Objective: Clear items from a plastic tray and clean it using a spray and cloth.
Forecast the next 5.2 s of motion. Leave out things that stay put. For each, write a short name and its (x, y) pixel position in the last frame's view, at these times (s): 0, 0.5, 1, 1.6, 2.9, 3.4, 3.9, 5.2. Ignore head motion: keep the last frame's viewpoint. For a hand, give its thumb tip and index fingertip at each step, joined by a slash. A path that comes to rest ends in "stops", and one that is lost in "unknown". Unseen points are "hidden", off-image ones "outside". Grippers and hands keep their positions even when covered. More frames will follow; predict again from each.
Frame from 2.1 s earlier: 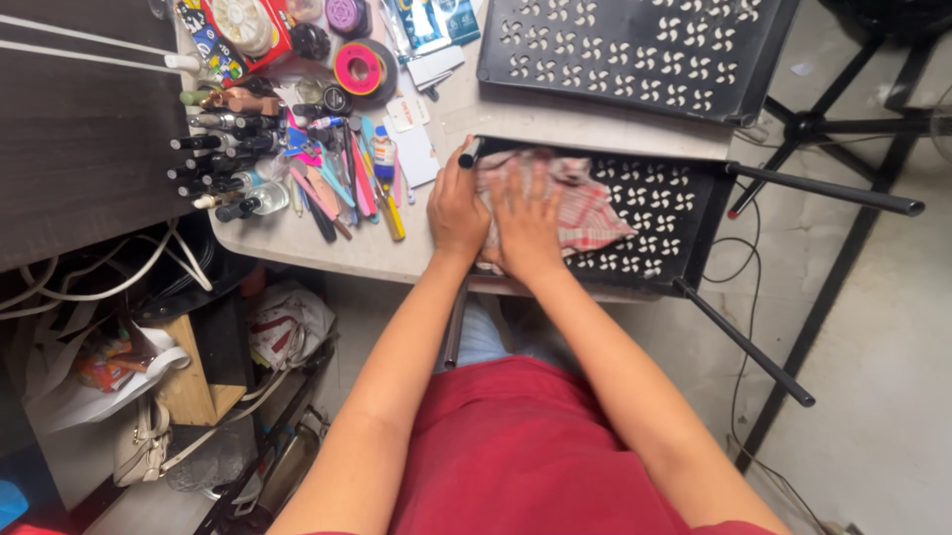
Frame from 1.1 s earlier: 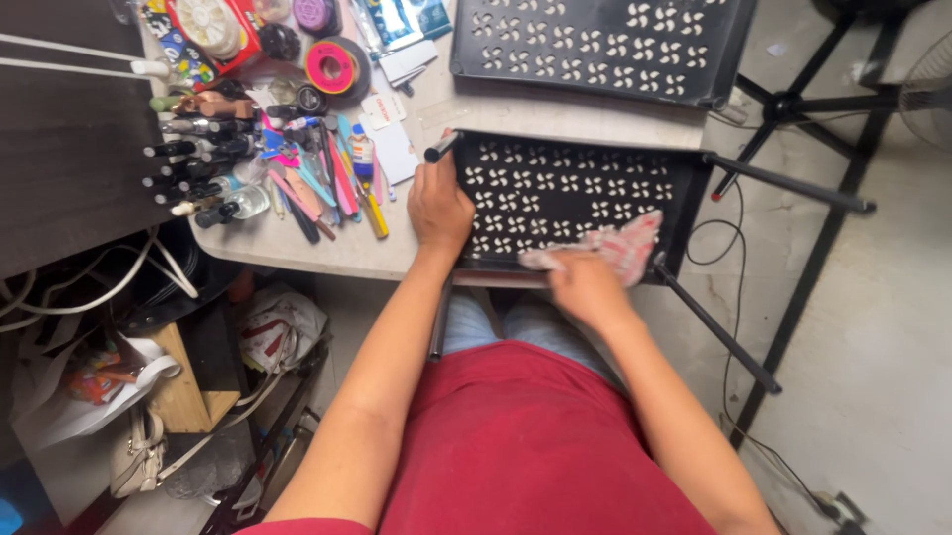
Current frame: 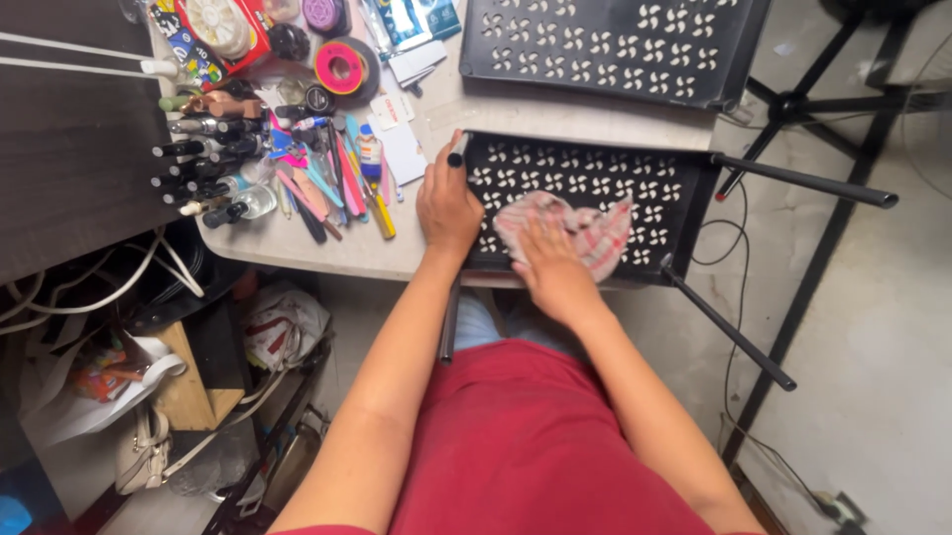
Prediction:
red and white checked cloth: (568, 232) (630, 199) (633, 231) (639, 200) (569, 191) (640, 216) (538, 239) (526, 193)
left hand: (458, 186)/(464, 154) (459, 187)/(456, 133) (461, 186)/(458, 135) (460, 187)/(462, 138) (463, 181)/(457, 133) (466, 184)/(461, 131) (461, 180)/(462, 132) (458, 180)/(457, 151)
right hand: (521, 265)/(524, 228) (595, 201)/(622, 160) (605, 246)/(664, 227) (617, 180)/(683, 156) (521, 211)/(538, 154) (577, 233)/(651, 184) (497, 286)/(518, 239) (478, 199)/(483, 181)

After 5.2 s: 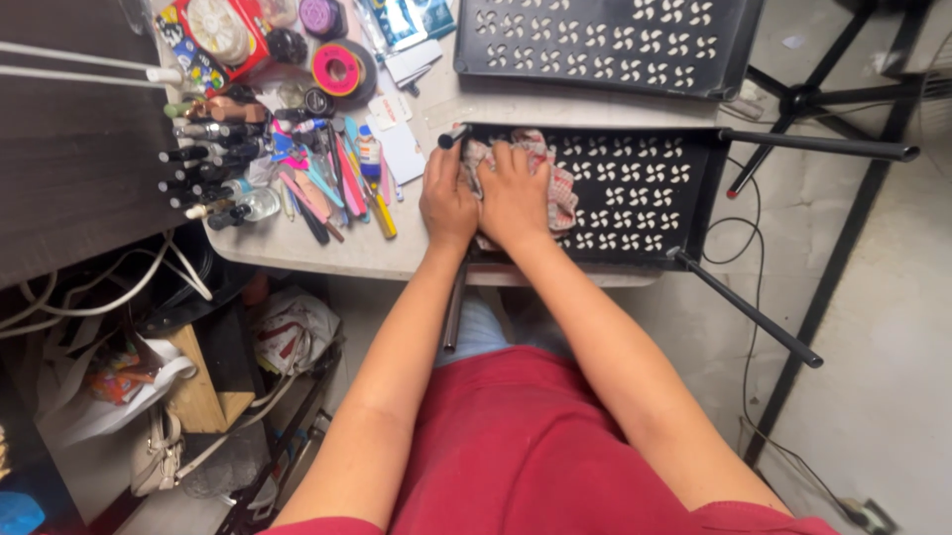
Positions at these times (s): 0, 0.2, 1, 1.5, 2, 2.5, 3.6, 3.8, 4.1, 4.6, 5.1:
red and white checked cloth: (527, 184) (527, 185) (505, 159) (516, 167) (527, 171) (579, 196) (546, 228) (488, 269) (326, 312) (18, 385) outside
left hand: (458, 171)/(457, 143) (460, 171)/(458, 137) (457, 170)/(458, 133) (457, 173)/(455, 132) (458, 169)/(457, 131) (464, 154)/(449, 117) (458, 300)/(454, 264) (441, 356)/(415, 284) (300, 386)/(223, 336) (58, 463)/outside outside
right hand: (479, 191)/(484, 173) (475, 195)/(485, 169) (491, 183)/(486, 145) (486, 181)/(472, 151) (491, 171)/(475, 141) (562, 227)/(548, 208) (576, 249)/(577, 202) (527, 273)/(534, 225) (386, 350)/(375, 269) (159, 416)/(69, 291) outside

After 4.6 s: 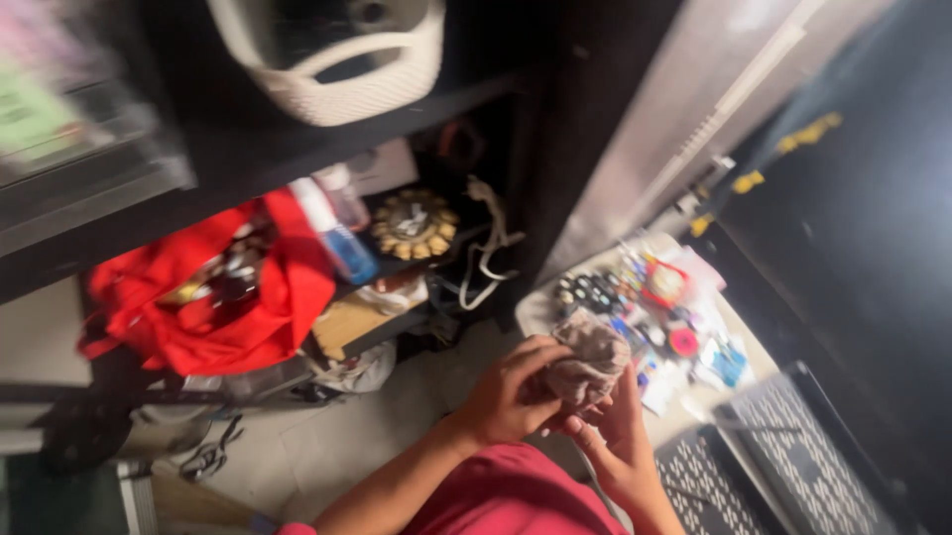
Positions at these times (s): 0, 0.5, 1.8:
red and white checked cloth: (586, 361) (517, 287) outside
left hand: (558, 399)/(567, 351) (520, 316)/(491, 286) (268, 49)/outside
right hand: (573, 426)/(624, 356) (532, 365)/(549, 302) outside

